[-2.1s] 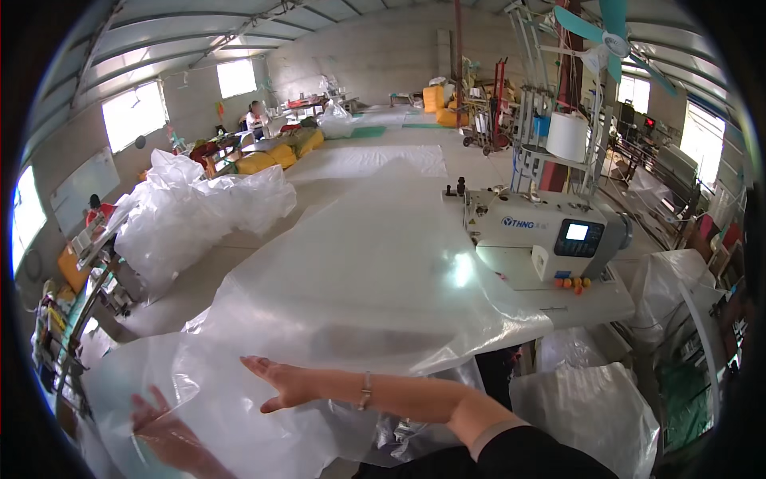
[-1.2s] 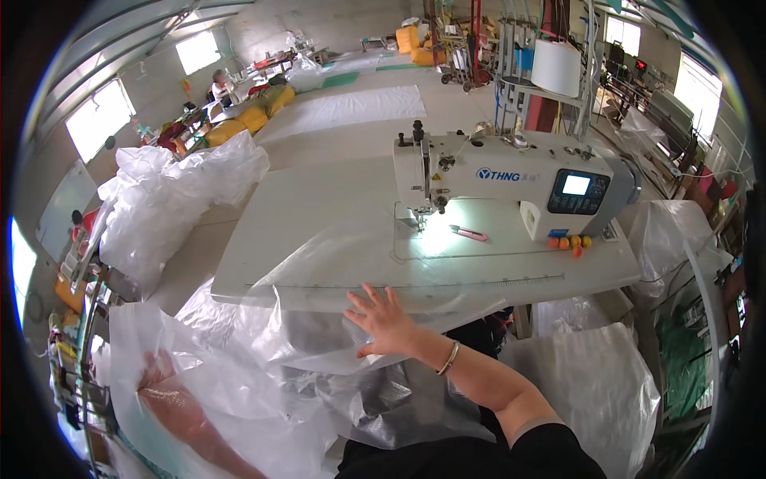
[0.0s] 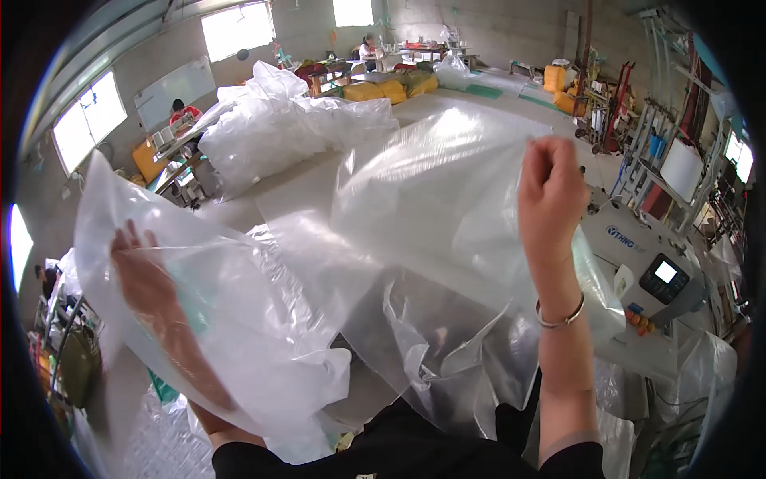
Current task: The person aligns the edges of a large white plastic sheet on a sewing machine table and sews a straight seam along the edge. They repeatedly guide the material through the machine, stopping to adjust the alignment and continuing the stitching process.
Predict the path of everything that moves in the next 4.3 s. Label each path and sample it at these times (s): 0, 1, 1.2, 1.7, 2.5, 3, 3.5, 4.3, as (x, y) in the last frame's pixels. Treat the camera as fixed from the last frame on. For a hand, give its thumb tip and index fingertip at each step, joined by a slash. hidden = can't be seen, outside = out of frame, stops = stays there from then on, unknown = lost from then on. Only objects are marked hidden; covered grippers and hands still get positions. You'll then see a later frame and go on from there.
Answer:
large translucent white plastic sheet: (329, 281) (279, 295) (341, 272) (333, 270) (390, 327) (424, 345) (444, 344) (440, 343)
left hand: (113, 253)/(118, 228) (131, 110)/(133, 87) (256, 119)/(258, 86) (250, 121)/(260, 100) (485, 271)/(476, 269) (503, 290)/(501, 279) (520, 283)/(520, 276) (521, 276)/(520, 269)
right hand: (530, 151)/(539, 157) (475, 214)/(480, 218) (514, 220)/(521, 223) (465, 281)/(469, 280) (469, 336)/(463, 342) (515, 349)/(511, 349) (522, 292)/(522, 287) (521, 302)/(519, 299)

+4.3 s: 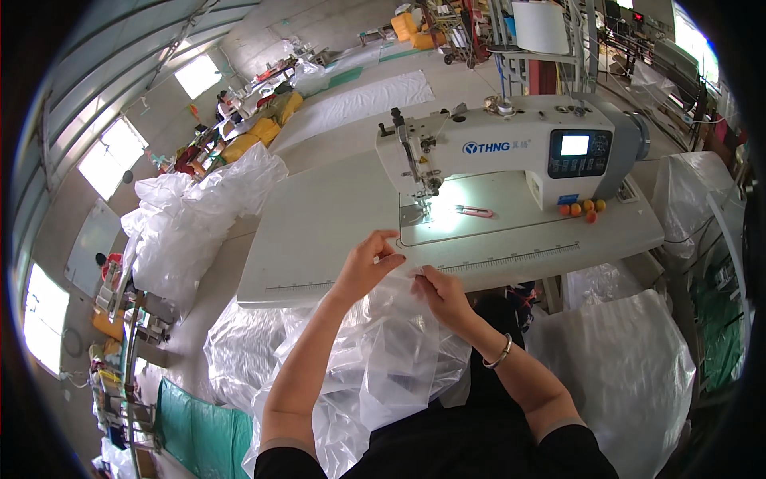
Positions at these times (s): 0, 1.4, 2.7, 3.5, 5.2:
large translucent white plastic sheet: (359, 365) (370, 345) (365, 341) (358, 333) (356, 318)
left hand: (401, 258)/(397, 250) (429, 233)/(427, 237) (429, 226)/(424, 222) (434, 258)/(429, 230) (431, 247)/(424, 227)
right hand: (419, 280)/(417, 278) (456, 337)/(455, 307) (441, 275)/(440, 260) (439, 231)/(435, 228) (442, 189)/(446, 195)

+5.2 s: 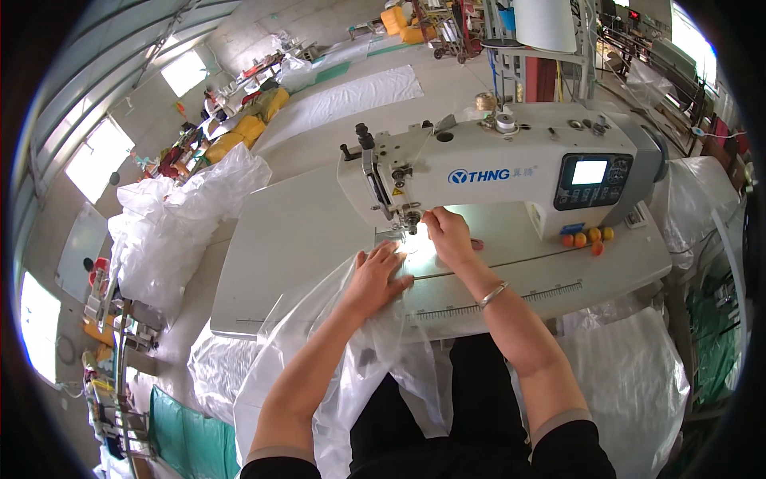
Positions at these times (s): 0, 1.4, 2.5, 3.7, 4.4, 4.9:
large translucent white plastic sheet: (329, 359) (298, 432) (320, 450) (314, 399) (311, 394) (313, 365)
left hand: (410, 280)/(403, 255) (296, 472)/(299, 460) (405, 467)/(408, 461) (397, 472)/(393, 473) (406, 458)/(401, 456) (367, 436)/(347, 420)
right hand: (423, 213)/(428, 219) outside outside (390, 426)/(390, 419) (423, 347)/(425, 328) (417, 334)/(420, 325)

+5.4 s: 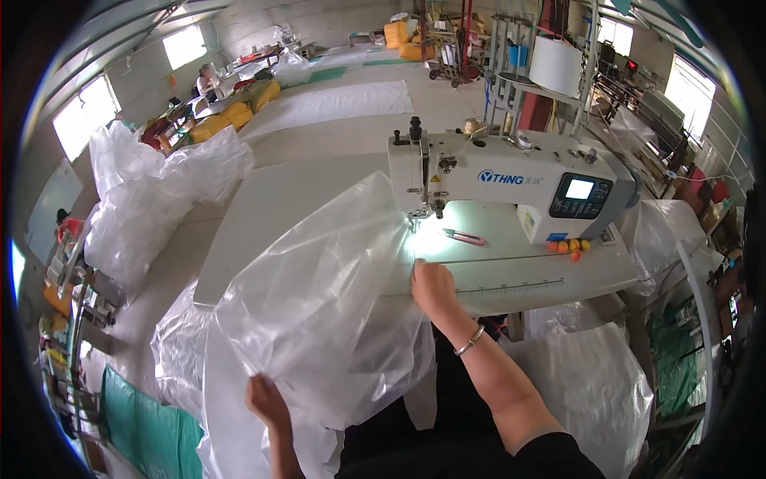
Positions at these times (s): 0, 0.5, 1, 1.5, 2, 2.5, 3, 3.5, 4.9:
large translucent white plastic sheet: (323, 311) (302, 320) (284, 328) (297, 370) (308, 374) (307, 368) (297, 364) (310, 393) (302, 331)
left hand: (268, 381)/(266, 376) (311, 375)/(299, 363) (297, 407)/(296, 405) (283, 446)/(287, 446) (284, 443)/(288, 442) (347, 427)/(340, 416) (384, 441)/(394, 433) (396, 439)/(402, 422) (397, 437)/(411, 428)
right hand: (418, 275)/(420, 275) (430, 247)/(443, 228) (422, 374)/(423, 371) (396, 422)/(381, 405) (422, 380)/(407, 365) (395, 470)/(392, 465) (435, 355)/(416, 367) (413, 433)/(417, 430) (421, 286)/(425, 285)

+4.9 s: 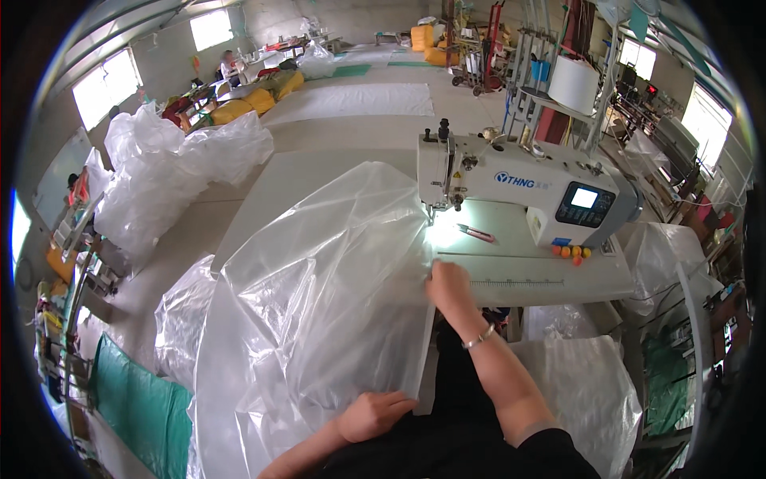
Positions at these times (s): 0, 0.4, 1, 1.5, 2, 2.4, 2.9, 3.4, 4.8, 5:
large translucent white plastic sheet: (317, 305) (315, 290) (313, 272) (317, 278) (320, 275) (319, 262) (313, 268) stops
left hand: (398, 414)/(413, 405) (402, 374)/(410, 366) (410, 318)/(415, 312) (446, 319)/(445, 314) (422, 295)/(430, 283) (422, 273)/(428, 262) (420, 283)/(426, 257) (433, 308)/(441, 278) (408, 275)/(408, 261) (437, 286)/(442, 273)
right hand: (431, 275)/(436, 274) (433, 267)/(438, 266) (431, 250)/(433, 251) (448, 291)/(451, 287) (426, 312)/(430, 311) (425, 286)/(428, 285) (394, 320)/(391, 321) (453, 305)/(459, 308) (444, 285)/(444, 282) (444, 290)/(445, 286)

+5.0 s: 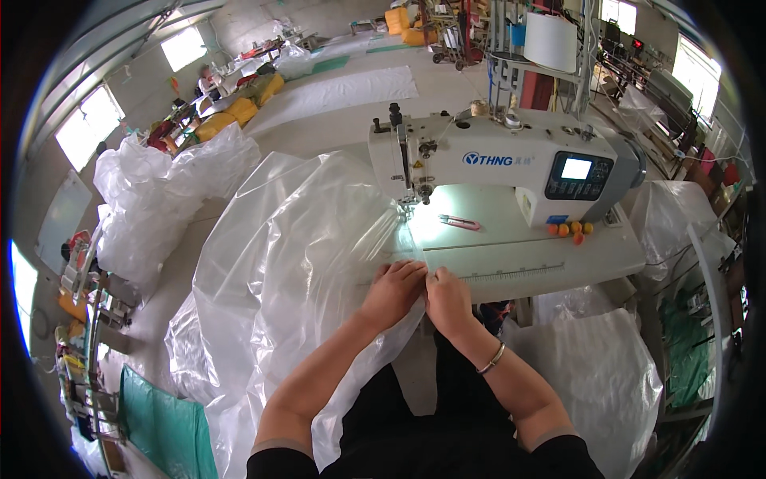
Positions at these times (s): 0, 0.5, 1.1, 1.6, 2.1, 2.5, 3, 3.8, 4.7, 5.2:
large translucent white plastic sheet: (293, 287) (292, 271) (281, 262) (278, 260) (297, 286) (316, 328) (302, 336) (231, 323) (220, 307) (230, 322)
left hand: (421, 286)/(425, 271) (400, 269)/(410, 253) (399, 241)/(402, 226) (395, 235)/(400, 223) (302, 245)/(300, 229) (321, 350)/(332, 334) (323, 427)/(318, 415) (229, 387)/(219, 378) (151, 330)/(147, 318) (152, 301)/(155, 292)
right hand: (431, 289)/(432, 284) (417, 275)/(416, 264) (417, 244)/(417, 240) (416, 233)/(421, 231) (418, 231)/(424, 235) (424, 213)/(431, 215) (393, 333)/(384, 325) (282, 351)/(285, 324) (347, 459)/(346, 455) (285, 412)/(287, 417)

